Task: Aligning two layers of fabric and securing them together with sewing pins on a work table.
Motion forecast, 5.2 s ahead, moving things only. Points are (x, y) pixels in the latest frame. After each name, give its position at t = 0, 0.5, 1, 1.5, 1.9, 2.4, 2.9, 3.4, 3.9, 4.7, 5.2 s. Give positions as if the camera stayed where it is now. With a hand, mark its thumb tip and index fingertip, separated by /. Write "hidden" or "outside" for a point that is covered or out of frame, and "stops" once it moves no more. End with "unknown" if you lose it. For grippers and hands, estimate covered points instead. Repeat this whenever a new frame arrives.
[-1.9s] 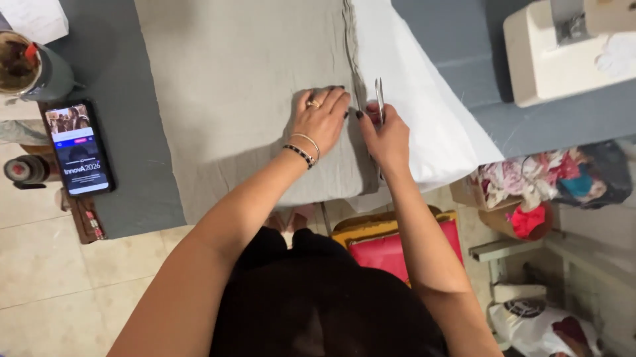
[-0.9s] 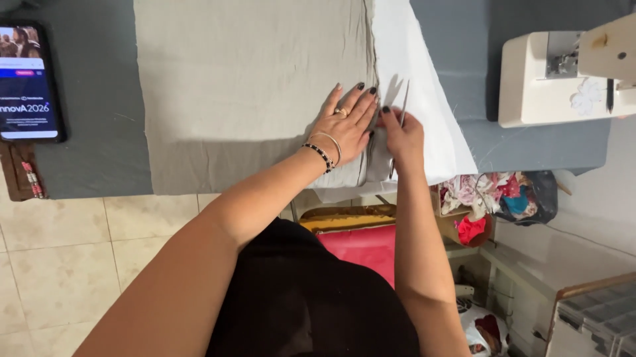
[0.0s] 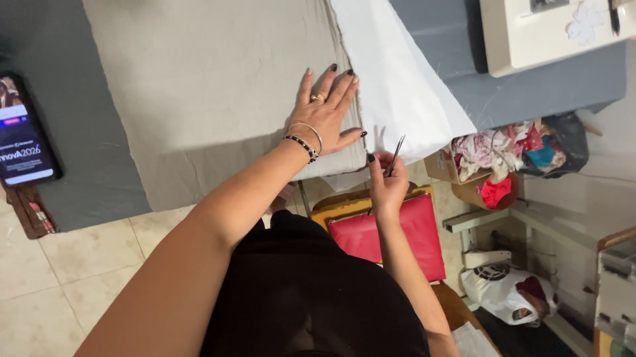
metal scissors: (394, 161) (392, 160) (443, 56) stops
grey fabric piece: (229, 94) (220, 71) (211, 32) (211, 32) (216, 15) outside outside outside outside (253, 22) (251, 22)
white fabric piece: (399, 84) (399, 84) (399, 84) (399, 84) (399, 84) (401, 62) (399, 57) (400, 62) (397, 62) (381, 69) (378, 67)
left hand: (364, 131)/(355, 82) (372, 144)/(357, 81) (372, 146)/(358, 79) (367, 143)/(356, 76) (354, 107)/(365, 76) (358, 106)/(355, 100) (369, 100)/(365, 94) (375, 93)/(368, 91) (343, 162)/(368, 139) (346, 167)/(375, 148) (356, 152)/(378, 148)
right hand: (374, 157)/(377, 158) (374, 166)/(383, 162) (468, 111)/(470, 103) (404, 271)/(411, 275) (337, 129)/(333, 124) (386, 115)/(386, 114) (358, 121)/(365, 120) (371, 137)/(375, 134) (384, 149)/(387, 144) (362, 166)/(363, 166) (361, 160)/(363, 158)

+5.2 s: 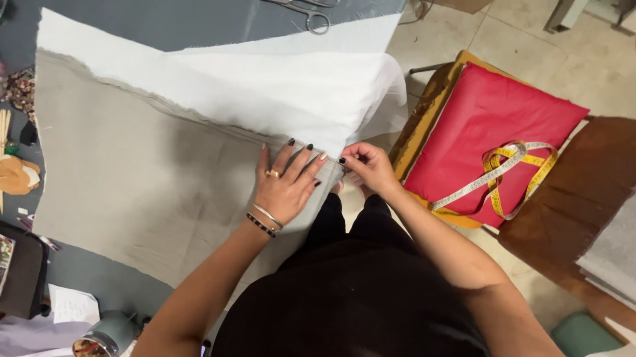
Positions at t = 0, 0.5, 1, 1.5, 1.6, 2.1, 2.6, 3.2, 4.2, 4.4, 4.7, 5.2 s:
grey fabric piece: (169, 183) (154, 181) (140, 175) (137, 192) (137, 196) (136, 201) (137, 203) (142, 205) (160, 217) (161, 210) (153, 203) (155, 201)
white fabric piece: (263, 89) (255, 83) (255, 73) (245, 85) (245, 85) (245, 85) (245, 85) (245, 85) (241, 78) (244, 80) (227, 80) (226, 89)
left hand: (316, 177)/(326, 157) (302, 144)/(303, 144) (295, 137)/(290, 131) (284, 162)/(280, 146) (283, 163)/(279, 146) (279, 165)/(277, 147) (276, 164)/(272, 148) (279, 163)/(274, 149) (217, 120)/(209, 109) (199, 106)/(190, 103) (183, 82)/(170, 83) (182, 79)/(163, 75)
right hand: (340, 160)/(341, 154) (324, 176)/(317, 171) (294, 158)/(296, 155) (294, 154)/(298, 148) (293, 153)/(297, 148) (288, 153)/(293, 149) (291, 155)/(292, 150) (290, 149)/(291, 148) (232, 130)/(237, 125) (235, 121)/(239, 115) (221, 121)/(210, 117) (185, 152)/(168, 115)

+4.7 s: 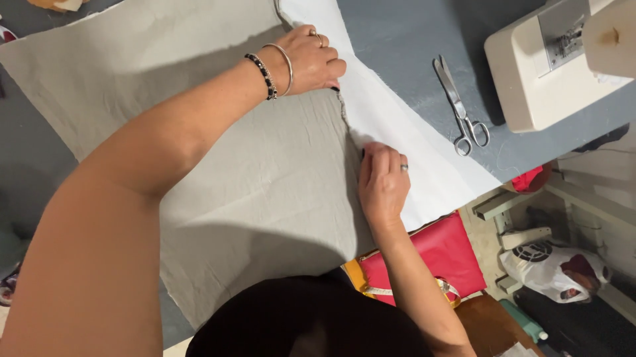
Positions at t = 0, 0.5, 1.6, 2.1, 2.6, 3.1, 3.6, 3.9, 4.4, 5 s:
grey fabric piece: (234, 164) (231, 161) (225, 155) (210, 141) (207, 144) (208, 136) (204, 131) stops
white fabric piece: (402, 134) (399, 141) (413, 142) (353, 108) (353, 108) (353, 108) (348, 118) (357, 116) (417, 134) (417, 134)
left hand: (338, 82)/(325, 70) (343, 82)/(328, 61) outside (295, 36)/outside (298, 22)/outside (309, 39)/outside (308, 23)/outside (297, 1)/outside outside (309, 28)/(310, 12)
right hand: (371, 157)/(368, 148) (309, 147)/(331, 110) (320, 55)/(320, 27) (314, 10)/(322, 9) outside (297, 12)/(314, 9) outside outside (313, 77)/(333, 80) (332, 61)/(345, 67)

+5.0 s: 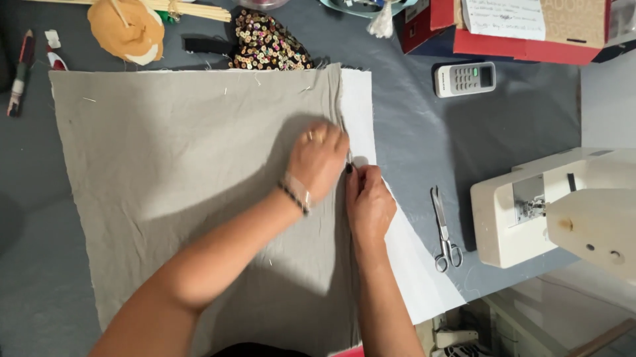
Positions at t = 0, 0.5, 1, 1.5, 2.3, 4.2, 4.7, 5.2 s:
grey fabric piece: (219, 203) (221, 215) (221, 213) (223, 223) (214, 218) (205, 215) stops
left hand: (341, 143)/(346, 132) (357, 182)/(349, 142) (356, 196)/(354, 177) (369, 276)/(367, 231) (346, 269)/(374, 208) (355, 198)/(349, 131) (357, 201)/(345, 144) (354, 200)/(348, 132)
right hand: (351, 171)/(360, 178) (357, 233)/(360, 230) (367, 251)/(374, 258) (372, 295)/(373, 292) (359, 249)/(369, 237) unknown

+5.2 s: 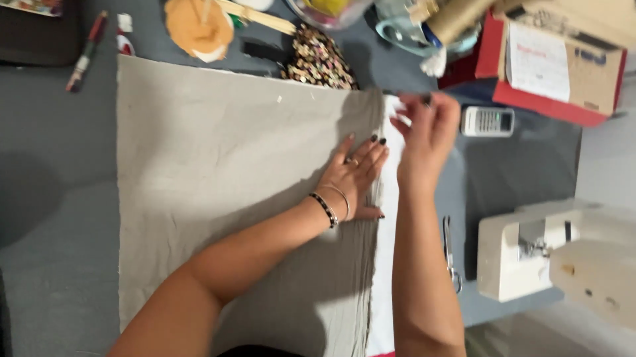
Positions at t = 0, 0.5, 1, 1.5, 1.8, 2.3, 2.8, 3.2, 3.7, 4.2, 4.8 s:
grey fabric piece: (243, 213) (253, 217) (253, 222) (259, 225) (261, 221) (261, 220) (263, 220) (266, 228) (258, 218) (260, 207) (257, 201)
white fabric piece: (383, 263) (383, 263) (394, 280) (399, 285) (401, 283) (403, 286) (405, 287) (397, 267) stops
left hand: (382, 214)/(386, 151) (382, 214)/(400, 181) (360, 205)/(377, 204) (379, 206)/(382, 205) (379, 206)/(379, 204) (376, 208)/(381, 209) (377, 203)/(378, 205) (419, 122)/(422, 129) (363, 132)/(378, 120) (373, 162)/(381, 130) (382, 149)/(386, 111)
right hand: (425, 107)/(425, 107) (394, 240)/(391, 240) (387, 236)/(388, 240) (387, 235)/(386, 241) (384, 234)/(384, 238) (379, 235)/(379, 235) (378, 230)/(385, 236) (382, 227)/(387, 209) (381, 163)/(387, 159) (391, 140)/(397, 142) (380, 128)/(385, 132)

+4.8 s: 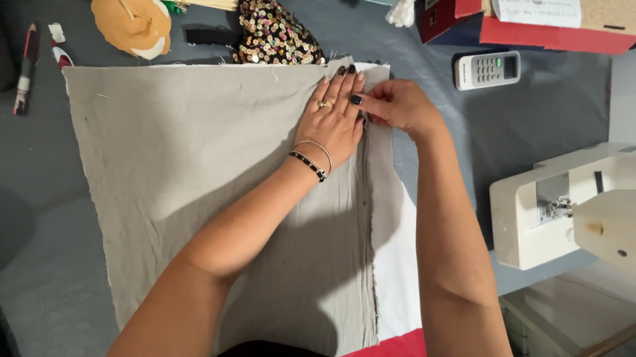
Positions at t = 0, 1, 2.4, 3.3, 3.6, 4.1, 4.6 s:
grey fabric piece: (234, 198) (230, 198) (236, 202) (236, 202) (238, 210) (245, 219) (251, 217)
white fabric piece: (396, 238) (396, 238) (396, 238) (396, 238) (410, 248) (405, 251) (406, 255)
left hand: (364, 122)/(360, 79) (369, 125)/(364, 85) (372, 136)/(365, 86) (378, 136)/(369, 82) (357, 106)/(368, 82) (356, 96)/(358, 76) (371, 99)/(378, 83)
right hand: (357, 99)/(366, 103) (381, 61)/(380, 62) (333, 56)/(321, 44) (406, 67)/(407, 62) (380, 131)/(377, 131) (384, 120)/(379, 122) (375, 120)/(374, 120)

